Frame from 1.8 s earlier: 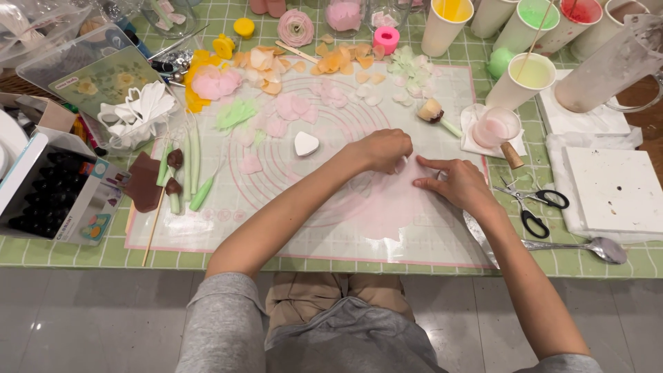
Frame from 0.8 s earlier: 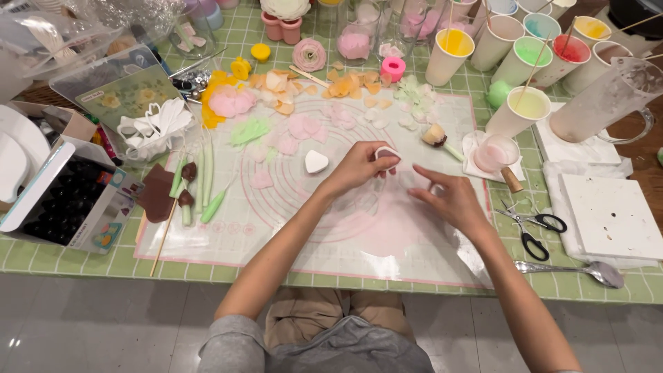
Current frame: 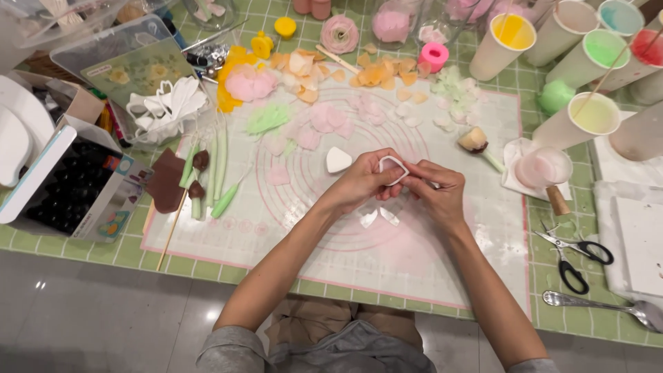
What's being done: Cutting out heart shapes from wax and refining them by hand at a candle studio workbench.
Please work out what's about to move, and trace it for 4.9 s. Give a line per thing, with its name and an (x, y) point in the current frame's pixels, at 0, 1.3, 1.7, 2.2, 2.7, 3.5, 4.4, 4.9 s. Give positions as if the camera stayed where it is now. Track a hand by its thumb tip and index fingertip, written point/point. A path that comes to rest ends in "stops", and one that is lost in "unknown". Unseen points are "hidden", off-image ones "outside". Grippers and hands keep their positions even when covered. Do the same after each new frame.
white heart-shaped outline cutter: (392, 171) (372, 222) (364, 234) (342, 242) (296, 228) (299, 219) stops
white petal mold, bottom half: (436, 184) (405, 219) (400, 232) (395, 225) (395, 226) (373, 239) (375, 230) (389, 215)
thin pink wax petal: (392, 171) (373, 220) (364, 233) (359, 230) (357, 221) (371, 242) (372, 234) (389, 216)
left hand: (401, 169)/(405, 170) (374, 222)/(379, 215) (364, 233)/(371, 227) (336, 236)/(350, 234) (287, 222)/(303, 212) (369, 235)/(363, 229) (368, 226)/(363, 215) (338, 174)/(340, 147)
right hand: (406, 178)/(404, 162) (390, 215)/(386, 215) (384, 227)/(378, 228) (371, 224)/(367, 224) (375, 214)/(371, 215) (389, 207)/(360, 219) (383, 231)/(368, 210) (404, 220)/(384, 197)

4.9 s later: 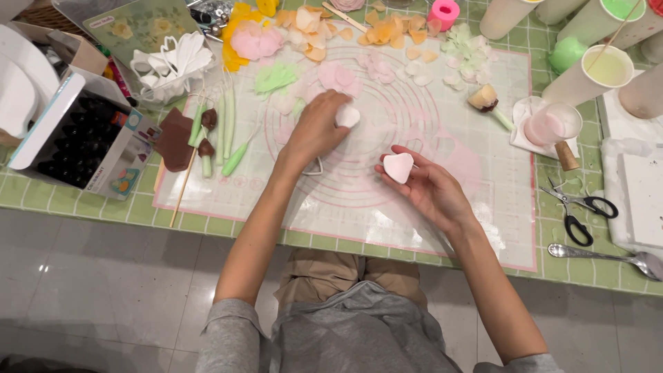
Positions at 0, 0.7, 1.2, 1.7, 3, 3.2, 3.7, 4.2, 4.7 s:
white petal mold, top half: (347, 116) (406, 162) (400, 160) (400, 165) (397, 173) (397, 175) (394, 181) (394, 180) (401, 174)
left hand: (345, 129)/(348, 99) (407, 180)/(406, 144) (392, 171)/(386, 156) (392, 167)/(389, 158) (394, 182)/(382, 171) (392, 184)/(383, 173) (394, 189)/(385, 183) (393, 180)/(386, 178) (397, 182)/(396, 171)
right hand: (413, 170)/(393, 149) (410, 160)/(400, 145) (399, 177)/(396, 154) (403, 171)/(394, 159) (403, 186)/(403, 161) (402, 186)/(402, 158) (400, 188)/(406, 181) (404, 175)/(406, 173) (411, 167)/(413, 166)

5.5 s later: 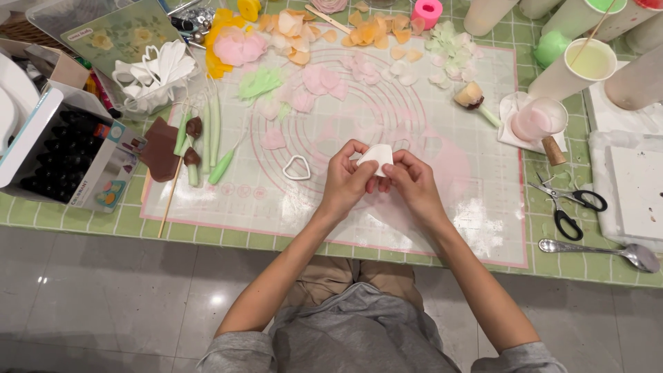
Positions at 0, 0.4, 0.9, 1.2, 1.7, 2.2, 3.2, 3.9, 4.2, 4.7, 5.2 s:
white heart-shaped outline cutter: (296, 168) (296, 168) (296, 168) (296, 168) (296, 168) (296, 168) (294, 164) (426, 157) (453, 160) (454, 157) (452, 162)
white petal mold, top half: (377, 159) (383, 159) (377, 158) (379, 157) (347, 158) (335, 166) (315, 181) stops
white petal mold, bottom half: hidden hidden hidden (385, 169) (380, 165) (378, 172) (467, 166) (506, 181) (492, 180) (482, 176) hidden
thin pink wax petal: hidden hidden hidden hidden (381, 166) (376, 173) (286, 106) stops
left hand: (374, 163)/(373, 161) (378, 164)/(378, 162) (367, 164)/(374, 164) (359, 158)/(379, 159) (358, 176)/(351, 140) (367, 177)/(372, 149) (289, 170)/(295, 154) (410, 172)/(432, 146) (436, 166)/(469, 143) (436, 170)/(458, 151) (443, 157)/(443, 155)
right hand: (386, 167)/(380, 169) (392, 165)/(396, 169) (387, 166)/(388, 167) (384, 177)/(386, 143) (387, 177)/(381, 150) (391, 179)/(380, 158) (482, 148)/(458, 145) (478, 174)/(477, 170) (464, 176)/(467, 160) (454, 178)/(459, 153) (453, 178)/(458, 160)

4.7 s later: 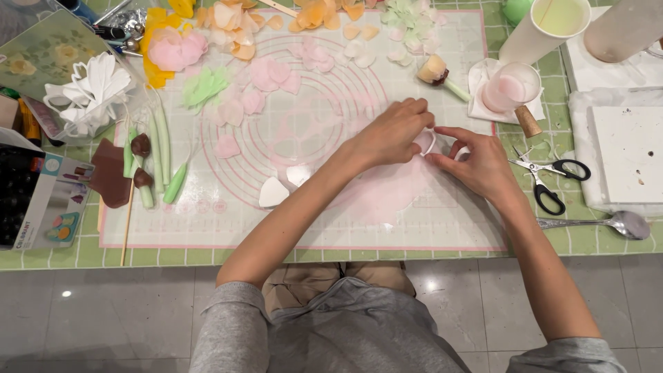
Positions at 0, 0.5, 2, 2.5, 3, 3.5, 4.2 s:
white petal mold, bottom half: (462, 154) hidden hidden hidden (487, 141) (475, 151) hidden
left hand: (412, 153)/(433, 129) (420, 136)/(419, 134) (436, 118)/(432, 119) (432, 123)/(430, 122) (417, 133)/(424, 117) (424, 134)/(433, 125) (424, 149)/(438, 119)
right hand: (431, 161)/(435, 130) (431, 160)/(437, 138) (430, 158)/(432, 144) (434, 158)/(438, 147) (456, 144)/(454, 118) (451, 154)/(448, 143) (446, 155)/(448, 142)

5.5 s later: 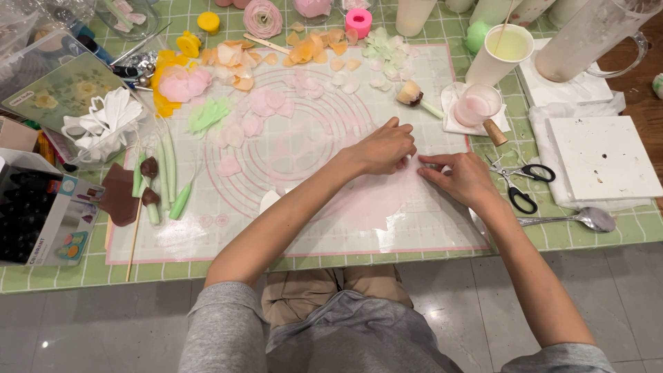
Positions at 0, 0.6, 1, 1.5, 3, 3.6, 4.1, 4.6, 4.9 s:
white heart-shaped outline cutter: (405, 159) (402, 157) (404, 153) (351, 118) (297, 134) (304, 148) (289, 124) (267, 153) hidden
white petal mold, bottom half: hidden hidden hidden hidden (342, 154) (352, 142) (350, 150) (349, 145) (339, 151)
thin pink wax petal: hidden hidden hidden (356, 118) (311, 138) (315, 152) (318, 129) (328, 118) (315, 127)
left hand: (398, 165)/(400, 162) (389, 159)/(403, 153) (398, 158)/(397, 154) (364, 118)/(368, 120) (315, 135)/(309, 127) (309, 145)/(318, 132) (290, 129)/(295, 120) (275, 151)/(281, 142) (307, 135)/(309, 133)
right hand: (422, 173)/(423, 160) (420, 173)/(422, 160) (422, 174)/(423, 160) (380, 142)/(381, 103) (330, 135)/(322, 140) (331, 141)/(325, 144) (337, 128)/(336, 139) (342, 122)/(336, 125) (334, 129)/(324, 129)

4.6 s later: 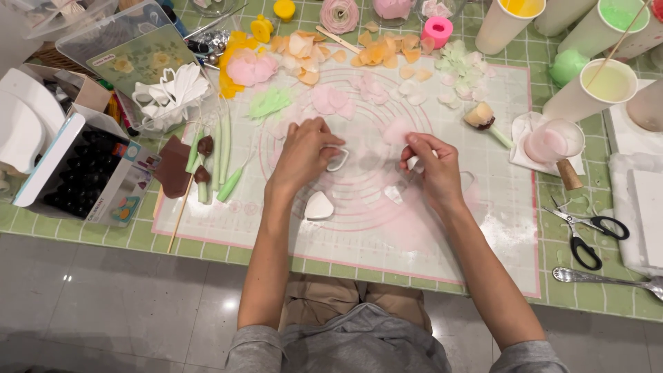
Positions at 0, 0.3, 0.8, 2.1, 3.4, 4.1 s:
white heart-shaped outline cutter: (337, 159) hidden hidden (324, 155) stops
white petal mold, top half: (318, 206) (318, 206) (318, 206) (318, 206) (375, 152) (382, 153)
white petal mold, bottom half: (413, 163) (401, 166) (381, 168) (387, 153) stops
thin pink wax petal: (398, 132) (383, 138) (381, 167) (387, 155) hidden hidden
left hand: (337, 153)/(345, 146) (374, 145)/(375, 143) (379, 166)/(374, 164) (380, 146)/(379, 139) (382, 165)/(371, 128) (376, 161)/(373, 138)
right hand: (413, 138)/(404, 140) (402, 144)/(390, 141) (392, 151)/(374, 151) (396, 147)/(382, 132) (398, 147)/(379, 140) (389, 157)/(385, 137)

